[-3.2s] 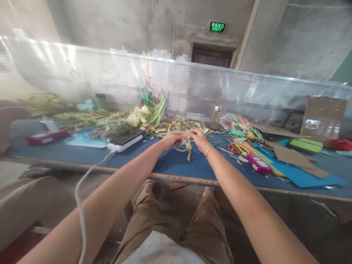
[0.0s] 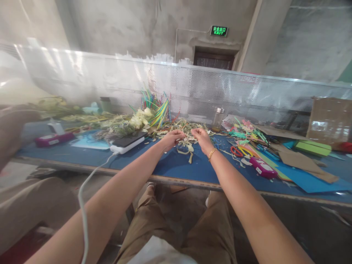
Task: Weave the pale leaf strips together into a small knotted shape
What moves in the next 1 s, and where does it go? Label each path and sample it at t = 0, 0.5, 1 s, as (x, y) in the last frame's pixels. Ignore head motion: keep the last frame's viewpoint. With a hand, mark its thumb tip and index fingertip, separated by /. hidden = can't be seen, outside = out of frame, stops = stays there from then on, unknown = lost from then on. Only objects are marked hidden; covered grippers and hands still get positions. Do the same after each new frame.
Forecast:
right hand: (191, 131)/(192, 133) (185, 139)/(186, 139) (186, 138)/(188, 141)

